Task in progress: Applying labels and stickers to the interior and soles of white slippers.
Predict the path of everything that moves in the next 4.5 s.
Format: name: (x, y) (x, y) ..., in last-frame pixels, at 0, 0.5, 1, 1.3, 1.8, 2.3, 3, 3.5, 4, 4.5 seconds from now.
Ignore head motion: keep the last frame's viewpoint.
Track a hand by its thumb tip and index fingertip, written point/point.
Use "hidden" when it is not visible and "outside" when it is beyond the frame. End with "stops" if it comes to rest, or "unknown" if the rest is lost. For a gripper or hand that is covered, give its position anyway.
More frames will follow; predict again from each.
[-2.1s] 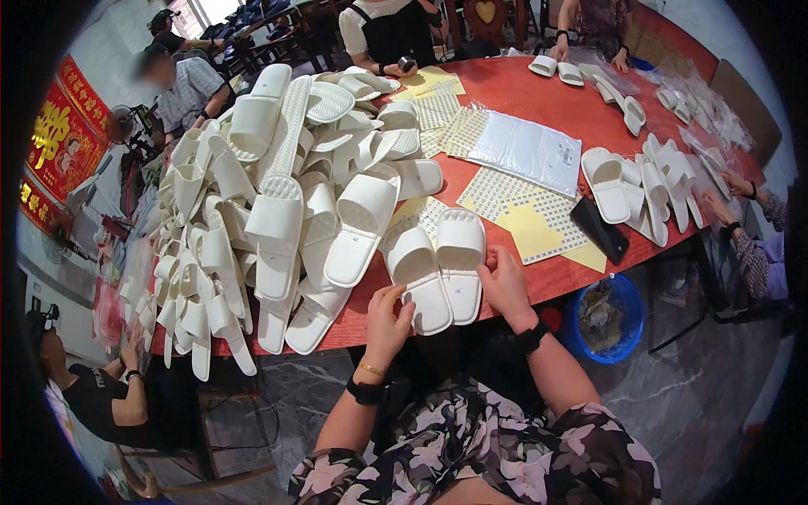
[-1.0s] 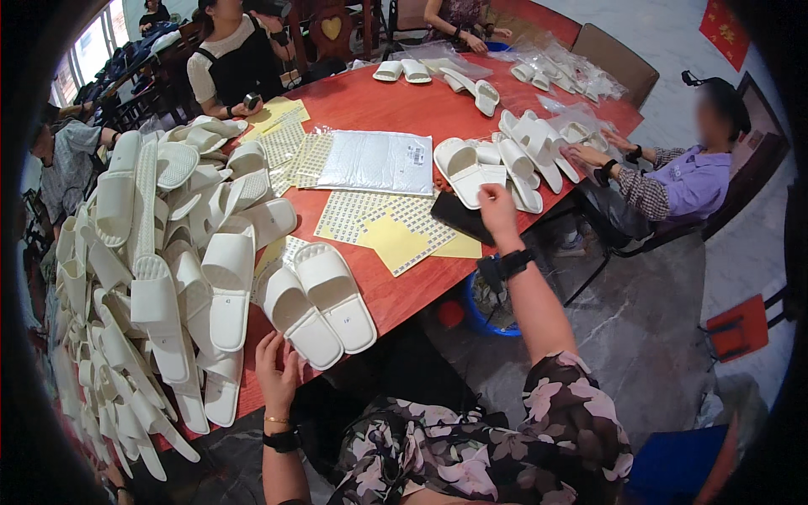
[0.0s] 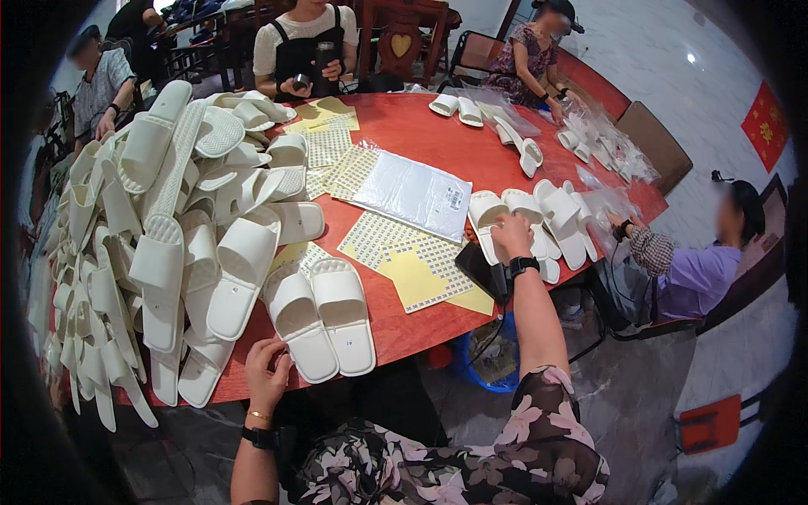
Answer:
pair of white slippers: (321, 318) (321, 318) (320, 312) (323, 325) (138, 325) (64, 304) hidden hidden hidden hidden
pair of white slippers: (505, 225) (517, 218) (431, 292) (415, 316) (398, 322) (368, 339) (359, 337) (354, 329) (367, 318) (366, 317)
left hand: (285, 358)/(282, 346) (284, 358)/(281, 348) (346, 334)/(328, 309) (363, 344)/(334, 319) (137, 321)/(118, 304) (60, 283)/(55, 288) (340, 387)/(333, 360) (377, 374)/(379, 348) (395, 353)/(385, 326) (395, 354)/(385, 325)
right hand: (495, 231)/(499, 222) (504, 218)/(519, 206) (439, 299)/(450, 281) (430, 318)/(437, 307) (417, 321)/(420, 299) (390, 339)/(391, 314) (423, 327)/(425, 310) (409, 347)/(413, 329) (413, 327)/(413, 320) (415, 325)/(417, 318)

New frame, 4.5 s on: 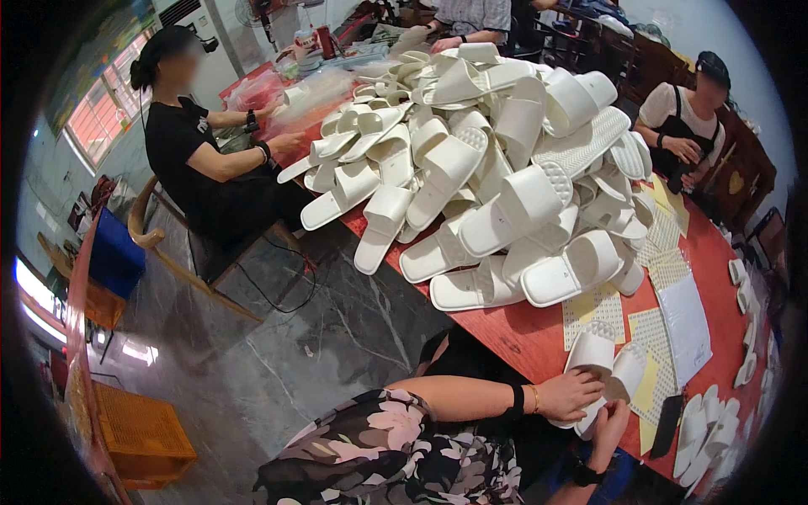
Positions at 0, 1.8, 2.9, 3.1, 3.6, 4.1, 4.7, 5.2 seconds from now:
small round size sticker: hidden (647, 459) (646, 456) (646, 456) (648, 459) (625, 488) hidden hidden
right hand: (604, 412)/(610, 409) (641, 463)/(639, 467) (641, 460)/(640, 463) (640, 463)/(637, 464) (639, 463)/(638, 463) (619, 494)/(620, 492) (611, 499)/(610, 501) (655, 471)/(657, 468)

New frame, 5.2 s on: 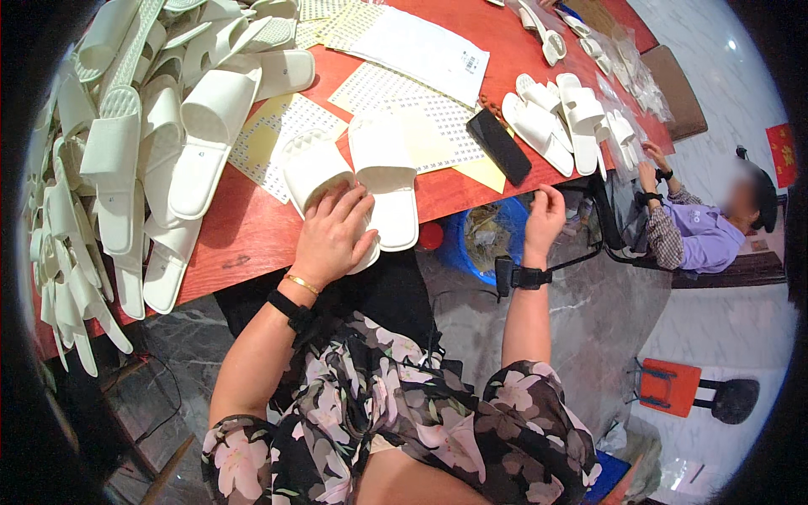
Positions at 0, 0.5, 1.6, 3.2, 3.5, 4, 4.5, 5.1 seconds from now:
pair of white slippers: (353, 187) (353, 187) (353, 187) (356, 186) (367, 187) (263, 176) (47, 252) hidden
left hand: (370, 233)/(368, 200) (377, 235)/(372, 200) (375, 233)/(371, 199) (369, 227)/(368, 201) (408, 210)/(375, 176) (346, 197)/(285, 159) (46, 219)/(41, 239) (165, 189)/(158, 150)
right hand: (541, 191)/(539, 187) (452, 138)/(452, 132) (449, 142)/(450, 137) (418, 179)/(423, 180) (430, 181)/(433, 179) (422, 173)/(427, 171) (432, 177)/(436, 174) (435, 188)/(437, 185)

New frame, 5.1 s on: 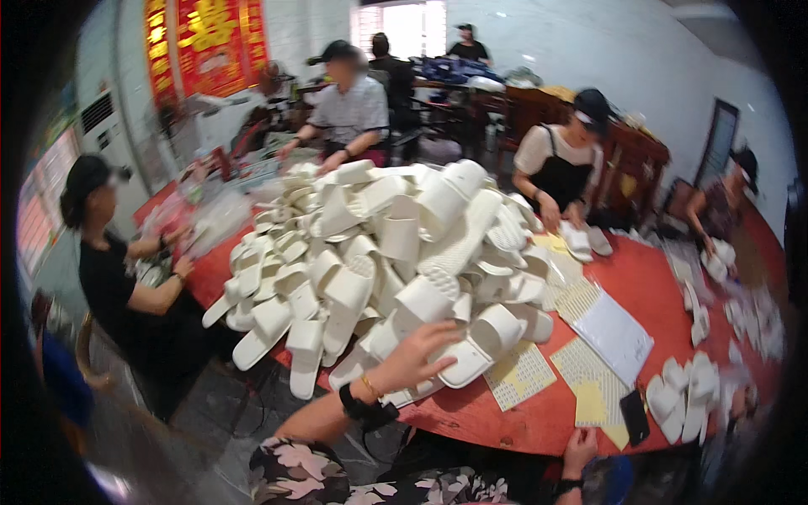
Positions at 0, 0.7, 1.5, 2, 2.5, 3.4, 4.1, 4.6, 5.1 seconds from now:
left hand: (453, 362)/(459, 338) (460, 427)/(465, 421) (466, 422)/(467, 416) (473, 426)/(475, 417) (474, 429)/(478, 418) (469, 420)/(470, 414) (461, 422)/(466, 416) (451, 418)/(455, 411) (451, 417)/(456, 412)
right hand: (581, 429)/(583, 428) (638, 395)/(637, 395) (640, 371)/(643, 373) (710, 339)/(704, 336) (435, 466)/(420, 450) (589, 419)/(575, 411) (656, 452)/(620, 463) (668, 491)/(632, 485) (679, 487)/(651, 483)

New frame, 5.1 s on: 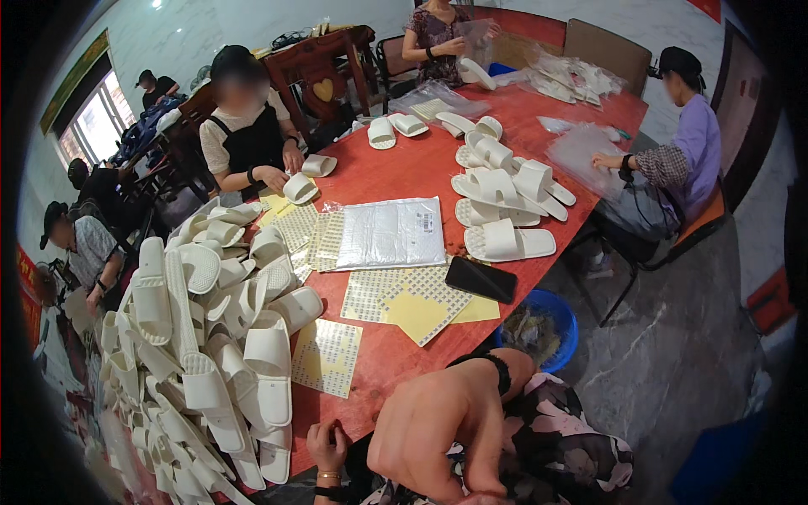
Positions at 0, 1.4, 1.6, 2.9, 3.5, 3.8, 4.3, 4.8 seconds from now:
white slipper: hidden (486, 152) (475, 168) (375, 406) (350, 413) (358, 404) (343, 395) (352, 393)
white slipper: hidden (501, 122) (492, 111) (404, 394) (410, 358) (396, 369) (376, 356) (388, 350)
left hand: (336, 429)/(334, 422) (352, 420)/(346, 416) (354, 422)/(348, 418) (356, 416)/(328, 400) (337, 418)/(313, 393) (343, 403)/(317, 386) (347, 396)/(310, 382) (365, 400)/(323, 380)
right hand: (506, 492)/(445, 493) (513, 124)/(510, 124) (517, 118)/(512, 116) (416, 389)/(403, 370) (437, 335)/(432, 328) (416, 344)/(408, 335) (402, 337)/(391, 318) (418, 329)/(402, 309)

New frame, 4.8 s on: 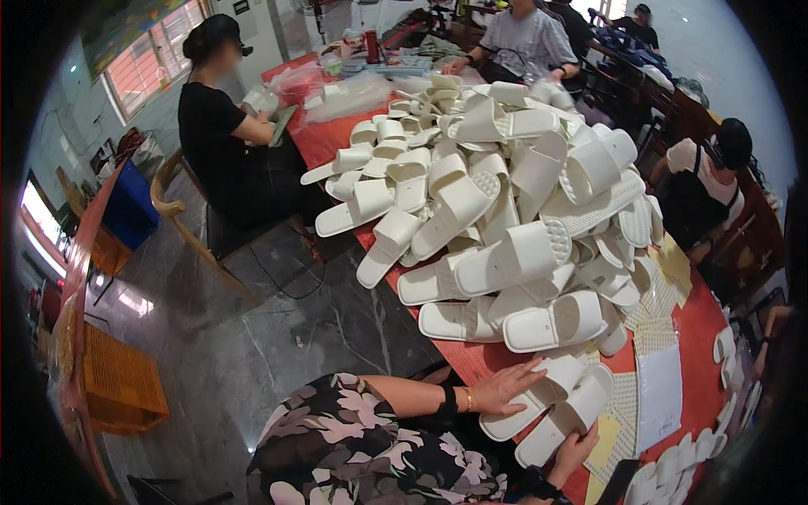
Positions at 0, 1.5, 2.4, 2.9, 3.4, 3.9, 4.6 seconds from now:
left hand: (522, 406)/(545, 368) (522, 405)/(545, 370) (513, 406)/(534, 371) (511, 398)/(535, 362) stops
right hand: (577, 436)/(597, 419) (571, 433)/(592, 419) (563, 434)/(587, 418) (578, 477)/(582, 473) (594, 466)/(596, 464) (603, 422)/(608, 417) (581, 433)/(610, 419)

